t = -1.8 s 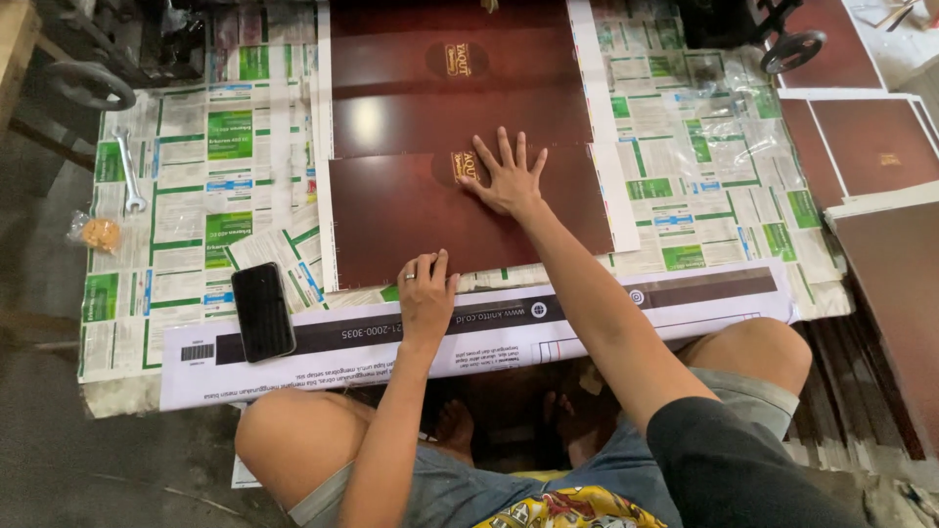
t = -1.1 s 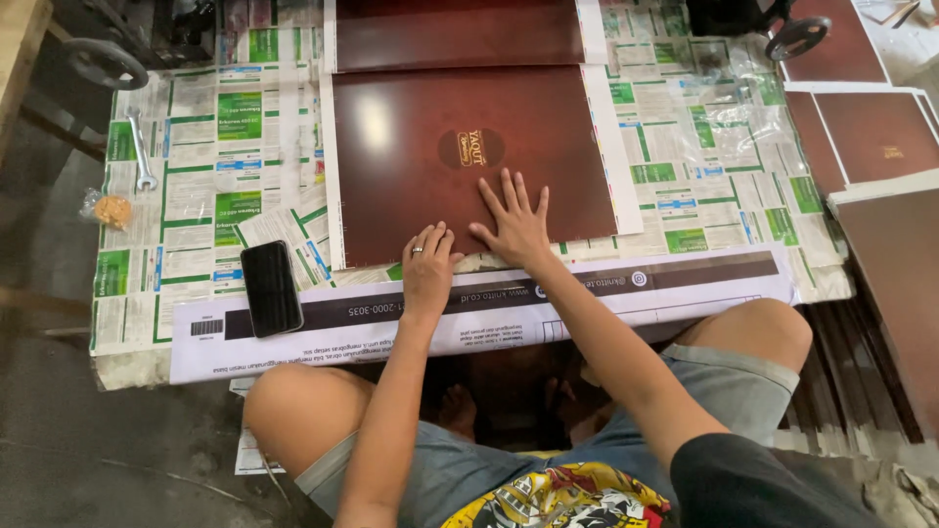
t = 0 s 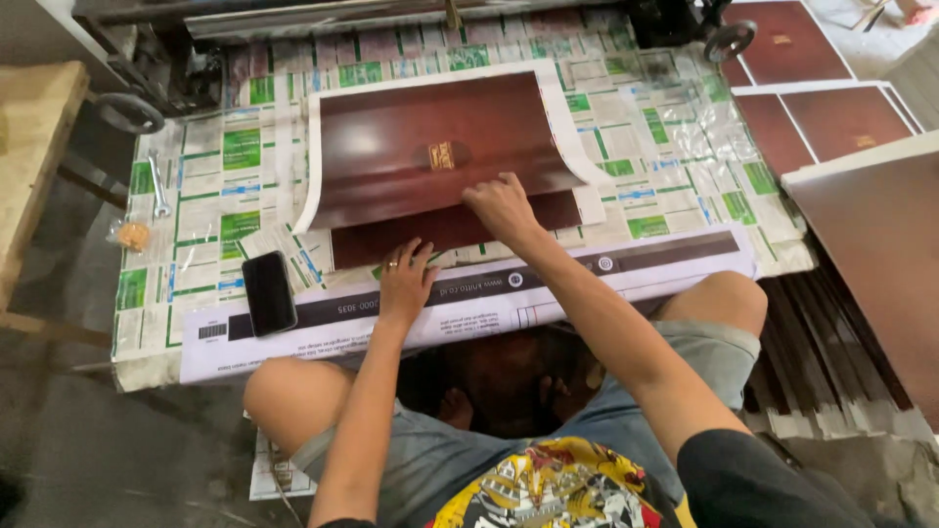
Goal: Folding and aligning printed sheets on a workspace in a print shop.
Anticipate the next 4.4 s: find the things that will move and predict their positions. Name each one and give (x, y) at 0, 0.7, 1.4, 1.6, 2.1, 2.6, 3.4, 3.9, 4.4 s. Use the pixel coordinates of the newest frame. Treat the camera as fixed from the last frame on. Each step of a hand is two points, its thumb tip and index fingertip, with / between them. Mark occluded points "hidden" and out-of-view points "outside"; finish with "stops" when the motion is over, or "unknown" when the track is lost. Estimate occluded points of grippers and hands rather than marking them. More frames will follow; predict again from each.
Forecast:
maroon printed sheet: (442, 153) (442, 146) (437, 139) (432, 134) (428, 131) (431, 115) (424, 72) (420, 58) (421, 49)
maroon printed sheet: (448, 230) (448, 230) (448, 230) (448, 230) (448, 230) (448, 230) (448, 230) (448, 230) (440, 158)
right hand: (479, 199)/(472, 199) (481, 216)/(464, 201) (458, 257)/(461, 218) (455, 247)/(462, 210) (454, 227)/(466, 191) (449, 209)/(468, 176) (435, 178)/(453, 146) (428, 163)/(446, 130) (466, 247)/(454, 223)

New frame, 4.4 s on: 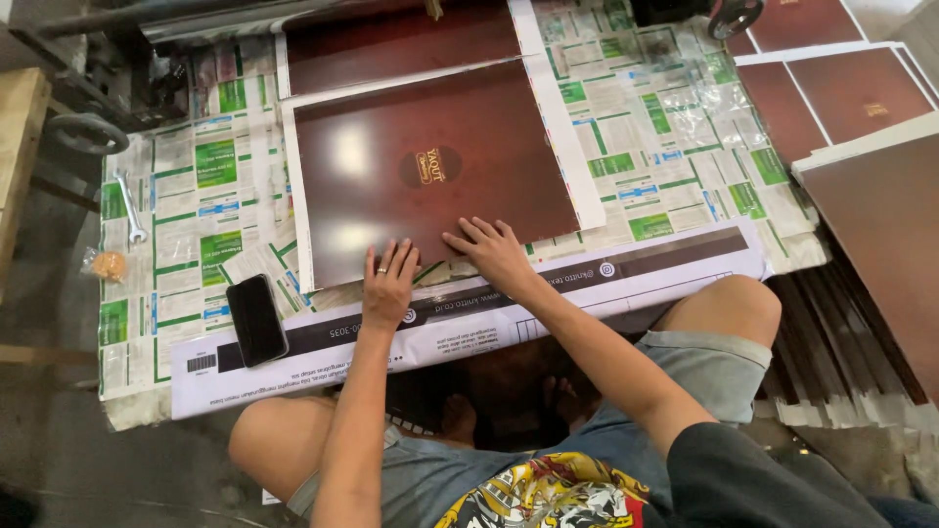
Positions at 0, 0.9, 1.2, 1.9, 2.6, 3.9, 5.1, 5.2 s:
maroon printed sheet: (430, 167) (425, 137) (418, 110) (405, 68) (406, 53) hidden hidden hidden
maroon printed sheet: hidden (439, 237) (439, 237) (439, 237) (439, 237) (407, 118) (404, 66) (404, 66)
right hand: (463, 256)/(448, 231) (444, 263)/(451, 217) (440, 230)/(447, 187) (423, 187)/(432, 141) (449, 282)/(440, 240) (449, 227)/(454, 185) (437, 219)/(448, 171) (446, 258)/(451, 208)

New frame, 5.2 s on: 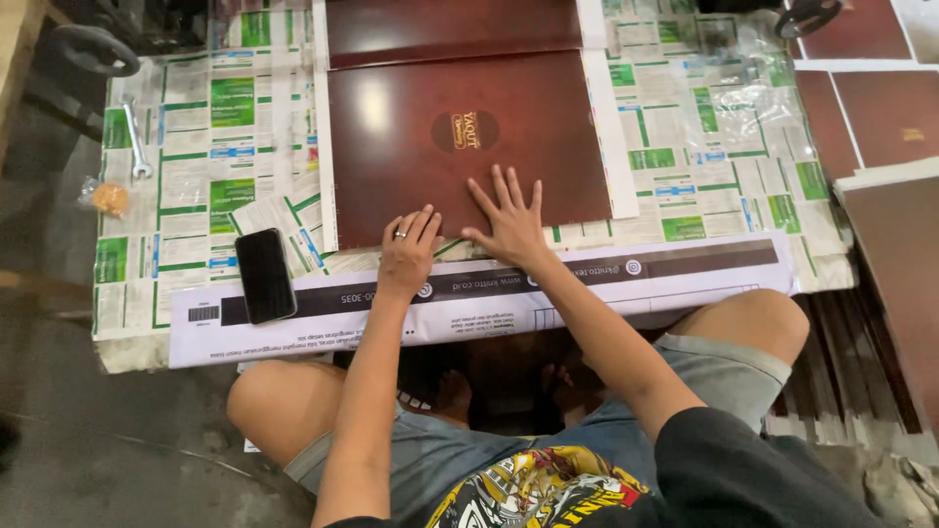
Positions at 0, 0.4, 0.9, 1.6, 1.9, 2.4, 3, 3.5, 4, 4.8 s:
maroon printed sheet: (465, 132) (470, 130) (468, 102) (455, 67) (453, 53) (449, 35) (458, 16) hidden hidden hidden
maroon printed sheet: hidden (478, 217) (478, 217) (478, 217) (478, 217) (478, 217) (478, 217) (475, 99) (470, 101) (461, 25)
right hand: (462, 232)/(474, 180) (492, 215)/(483, 193) (497, 210)/(487, 186) (469, 196)/(481, 153) (467, 175)/(480, 132) (460, 145)/(476, 101) (487, 247)/(483, 203) (513, 182)/(502, 171) (482, 232)/(493, 190) (468, 157)/(484, 111)

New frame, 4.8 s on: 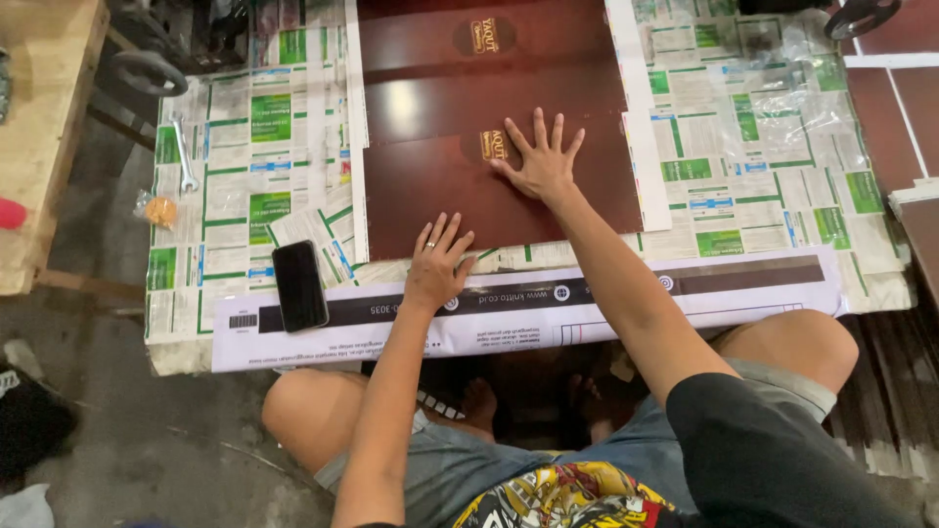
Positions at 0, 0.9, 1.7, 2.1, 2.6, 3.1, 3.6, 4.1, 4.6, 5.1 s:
maroon printed sheet: (486, 38) (495, 7) hidden hidden hidden hidden hidden hidden hidden hidden
maroon printed sheet: (494, 170) (503, 142) (480, 111) (479, 70) (471, 54) (472, 24) (482, 6) (482, 6) hidden hidden
maroon printed sheet: hidden (490, 212) (490, 212) (490, 212) (490, 212) (490, 212) (490, 212) (493, 136) (503, 102) (490, 76)
right hand: (491, 169)/(509, 122) (510, 202)/(502, 183) (495, 236)/(509, 191) (492, 190)/(509, 144) (486, 178)/(504, 132) (479, 152)/(500, 103) (509, 245)/(502, 208) (520, 241)/(516, 218) (511, 225)/(526, 179) (502, 200)/(521, 155)

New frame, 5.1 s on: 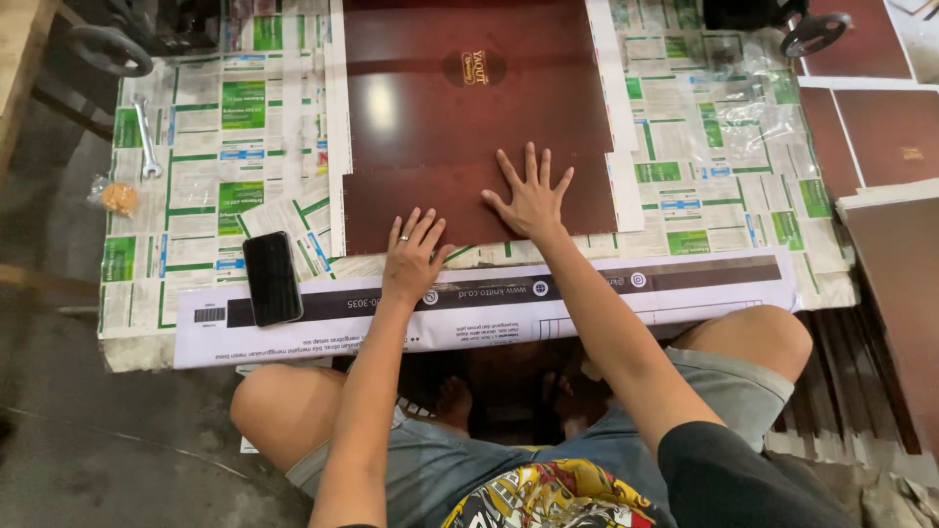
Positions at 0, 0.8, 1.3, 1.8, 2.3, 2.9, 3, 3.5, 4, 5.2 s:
maroon printed sheet: (474, 69) (479, 37) outside outside hidden hidden hidden hidden hidden hidden
maroon printed sheet: (475, 199) (475, 199) (475, 199) (478, 142) (469, 118) (464, 74) (464, 70) (467, 52) (478, 16) hidden
maroon printed sheet: hidden hidden hidden hidden (472, 214) (472, 214) (472, 214) (472, 214) (472, 214) (469, 107)
right hand: (481, 194)/(500, 151) (479, 162)/(498, 121) (466, 178)/(485, 133) (499, 214)/(477, 206) (505, 223)/(500, 197) (472, 202)/(487, 162) (472, 197)/(487, 156) (470, 177)/(487, 135) (455, 200)/(473, 151) (473, 232)/(486, 189)

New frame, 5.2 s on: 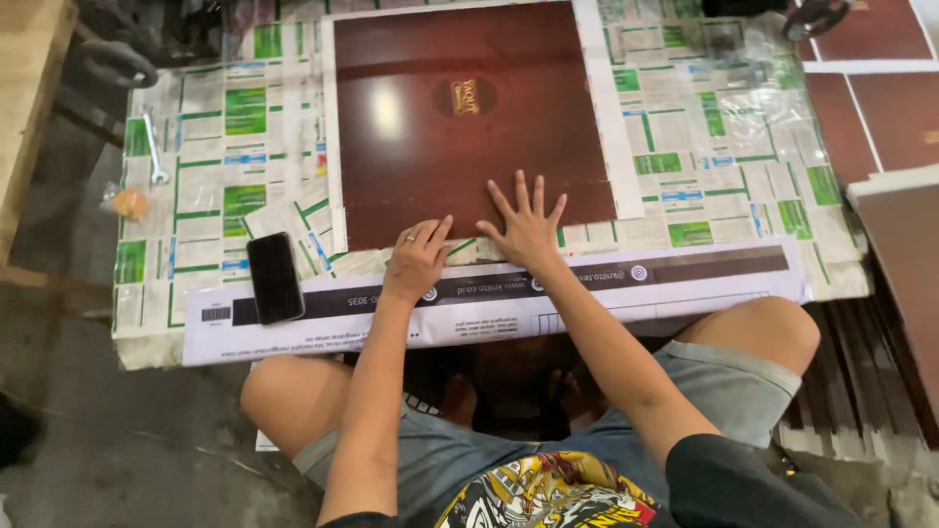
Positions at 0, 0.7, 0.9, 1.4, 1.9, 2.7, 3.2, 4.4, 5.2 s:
maroon printed sheet: (465, 98) (463, 49) (469, 45) (463, 18) (460, 36) hidden hidden hidden hidden
maroon printed sheet: (472, 213) (472, 213) (472, 213) (472, 213) (472, 213) (459, 131) (457, 83) (470, 16) (470, 16)
maroon printed sheet: hidden hidden hidden hidden hidden (475, 213) (475, 213) (475, 213) (471, 126)
right hand: (476, 225)/(488, 182) (471, 178)/(490, 131) (475, 175)/(493, 128) (467, 151)/(487, 103) (484, 250)/(487, 200) (489, 224)/(499, 182) (483, 201)/(498, 156) (470, 226)/(483, 176) (501, 225)/(501, 198)

